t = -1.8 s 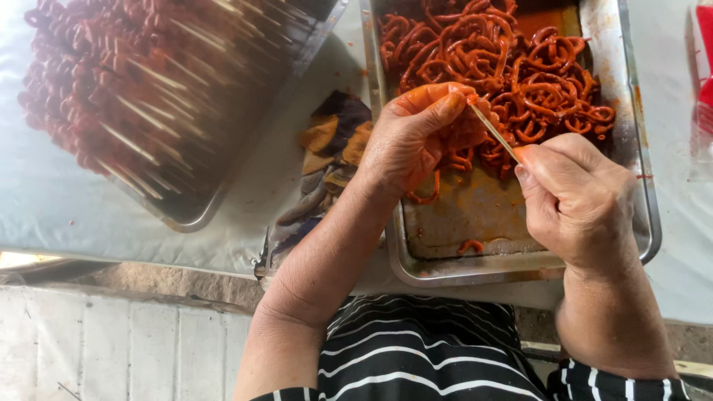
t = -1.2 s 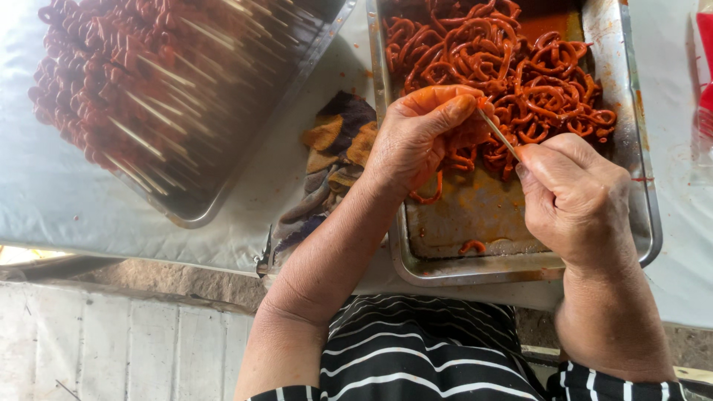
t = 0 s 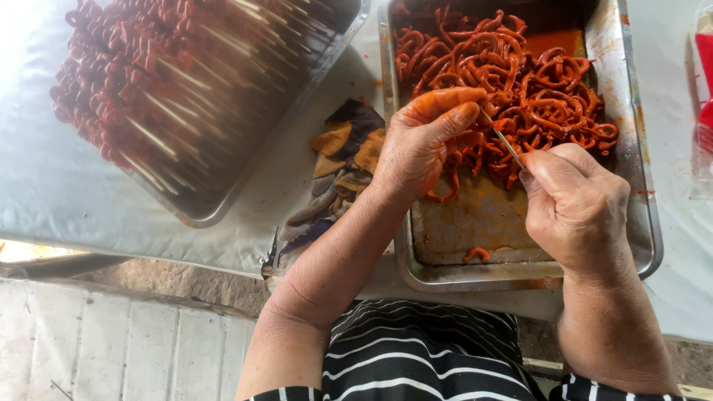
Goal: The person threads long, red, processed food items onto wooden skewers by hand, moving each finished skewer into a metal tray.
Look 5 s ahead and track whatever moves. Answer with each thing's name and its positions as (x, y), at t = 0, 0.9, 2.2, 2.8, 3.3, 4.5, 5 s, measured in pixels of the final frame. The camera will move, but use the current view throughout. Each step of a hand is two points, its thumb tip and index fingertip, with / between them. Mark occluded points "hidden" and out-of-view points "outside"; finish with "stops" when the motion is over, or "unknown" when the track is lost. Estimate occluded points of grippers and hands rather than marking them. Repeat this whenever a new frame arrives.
wooden skewer: (506, 143) (505, 148) (509, 147) (505, 149) (506, 153) (502, 149) (521, 141)
long red food strand: (474, 127) (481, 129) (485, 133) (483, 132) (488, 135) (483, 134) (502, 127)
left hand: (467, 109)/(474, 91) (477, 126)/(488, 101) (476, 115)/(471, 109) (463, 112)/(470, 94) (475, 129)/(483, 108) (466, 113)/(472, 99) (480, 123)/(492, 143)
right hand: (534, 163)/(526, 160) (523, 165)/(524, 159) (531, 160)/(526, 155) (532, 163)/(524, 157) (542, 167)/(524, 157) (528, 165)/(524, 160) (545, 159)/(542, 159)

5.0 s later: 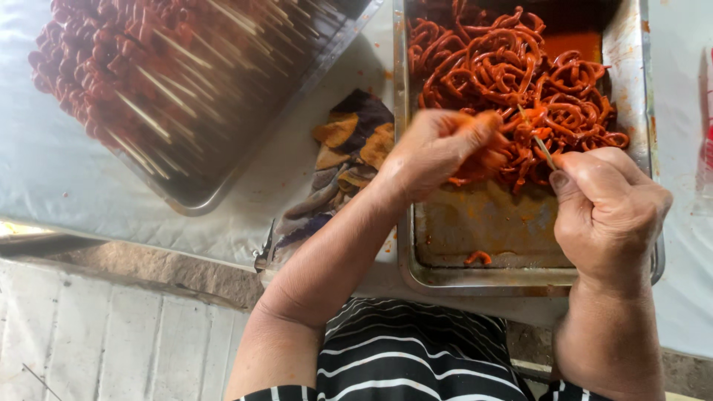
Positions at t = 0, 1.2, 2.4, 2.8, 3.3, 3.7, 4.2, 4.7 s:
wooden skewer: (540, 144) (522, 153) (526, 147) (521, 152) (527, 155) (523, 160) (528, 157) (521, 156)
long red food strand: (518, 128) (500, 136) (510, 129) (504, 128) (511, 132) (506, 142) (509, 138) (502, 135)
left hand: (494, 122)/(503, 143) (483, 112)/(492, 95) (499, 119)/(497, 106) (476, 111)/(483, 89) (483, 116)/(487, 95) (490, 136)/(495, 115) (493, 137)/(507, 108) (479, 119)/(483, 95)
right hand: (563, 163)/(561, 163) (552, 166)/(546, 173) (559, 167)/(545, 166) (550, 172)/(542, 166) (559, 170)/(549, 167) (567, 182)/(546, 167) (549, 175)/(551, 171) (554, 175)/(543, 167)

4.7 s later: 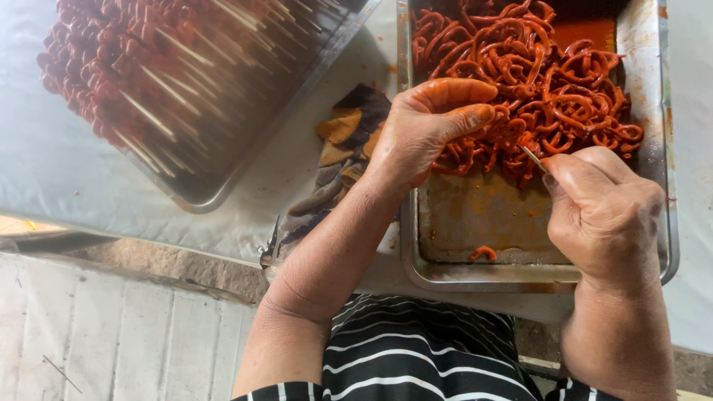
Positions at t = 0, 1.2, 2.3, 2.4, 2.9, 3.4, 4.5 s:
long red food strand: (507, 129) (511, 135) (511, 129) (511, 129) (509, 132) (513, 130) (519, 142)
left hand: (484, 113)/(488, 88) (499, 122)/(501, 99) (484, 109)/(492, 89) (482, 109)/(489, 89) (493, 119)/(498, 92) (478, 109)/(481, 88) (513, 127)/(515, 105)

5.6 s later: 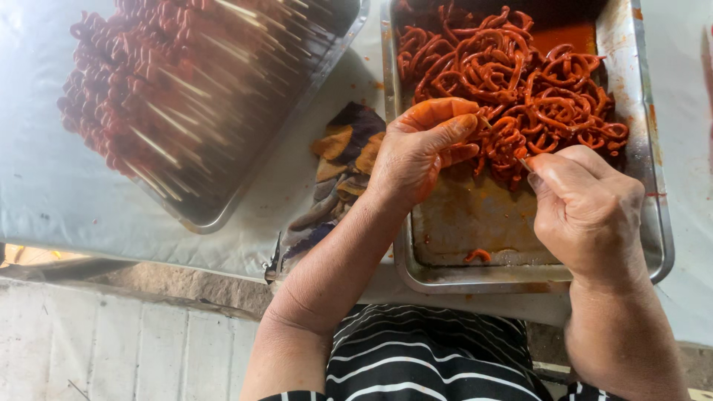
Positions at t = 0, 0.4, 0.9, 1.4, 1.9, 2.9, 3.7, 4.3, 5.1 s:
left hand: (463, 120)/(466, 105) (473, 130)/(475, 113) (474, 123)/(482, 114) (475, 128)/(488, 112) (467, 117)/(467, 96) (488, 136)/(490, 107) (460, 112)/(478, 100) (482, 135)/(491, 120) (471, 122)/(474, 103)
right hand: (544, 166)/(533, 158) (546, 164)/(531, 160) (547, 166)/(529, 160) (536, 164)/(531, 164) (540, 163)/(526, 163) (542, 163)/(521, 160) (537, 167)/(531, 165) (543, 163)/(539, 167) (549, 175)/(531, 174)

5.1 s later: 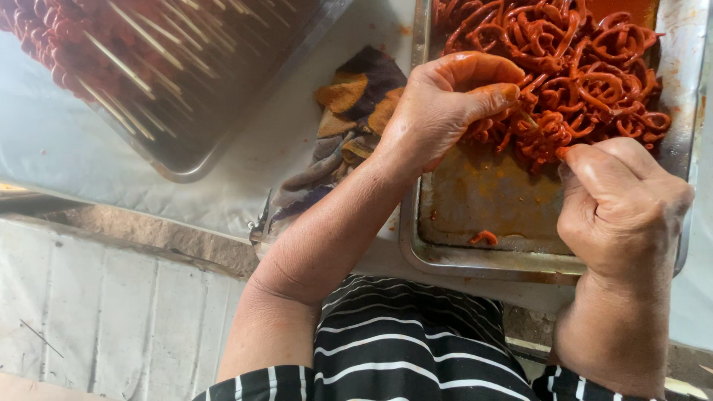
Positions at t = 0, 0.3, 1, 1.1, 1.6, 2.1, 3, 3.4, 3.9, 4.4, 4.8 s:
wooden skewer: (550, 143) (552, 141) (557, 137) (559, 132) (554, 138) (565, 141) (567, 137) (554, 143) (561, 137) (564, 134) (563, 127)
long red food strand: (538, 130) (540, 129) (542, 126) (546, 119) (539, 121) (547, 124) (548, 120) (538, 126) (548, 121) (555, 116) (545, 93)
left hand: (511, 94)/(517, 71) (515, 98)/(520, 76) (538, 102)/(545, 102) (539, 94)/(535, 79) (502, 78)/(523, 74) (509, 93)/(519, 84) (510, 98)/(521, 80) (506, 90)/(511, 70) (523, 86)/(527, 73) (537, 111)/(541, 107) (511, 92)/(523, 66)
right hand: (590, 163)/(572, 160) (591, 161)/(572, 160) (594, 154)/(575, 153) (598, 160)/(578, 152) (573, 157)/(574, 157) (600, 157)/(586, 149) (596, 154)/(588, 152) (591, 159)/(576, 153) (600, 155)/(580, 152) (598, 152)/(579, 146) (594, 151)/(588, 149)

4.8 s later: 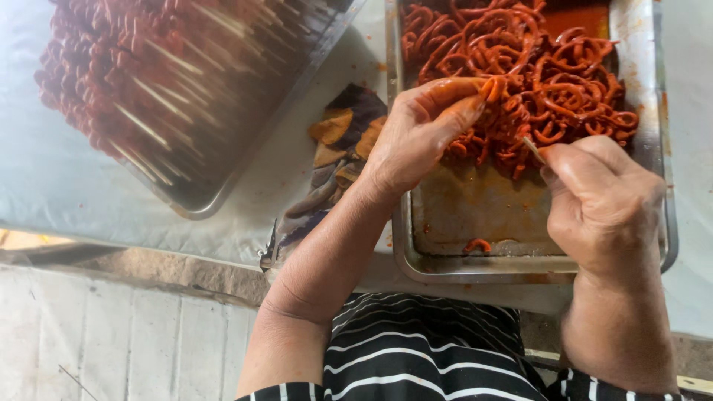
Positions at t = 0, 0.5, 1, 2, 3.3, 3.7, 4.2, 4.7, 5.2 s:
wooden skewer: (526, 140) (617, 94) (639, 85) (535, 145) (531, 154) (536, 151) (544, 152) (537, 154) (535, 153)
long red food strand: (507, 111) (606, 47) (625, 24) (512, 110) (512, 120) (512, 120) (515, 122) (508, 120) (507, 122)
left hand: (477, 112)/(487, 88) (490, 96)/(495, 83) outside (501, 107)/(516, 74) (457, 76)/(476, 67) (458, 78)/(464, 61) (469, 92)/(476, 73) (470, 94)/(478, 59) (463, 84)/(468, 60)
right hand: (557, 160)/(550, 158) (620, 134)/(623, 130) (642, 135)/(644, 135) (569, 167)/(558, 162) (553, 172)/(552, 167) (564, 173)/(559, 169) (578, 176)/(567, 168) (565, 174)/(565, 172) (572, 169)/(560, 170)

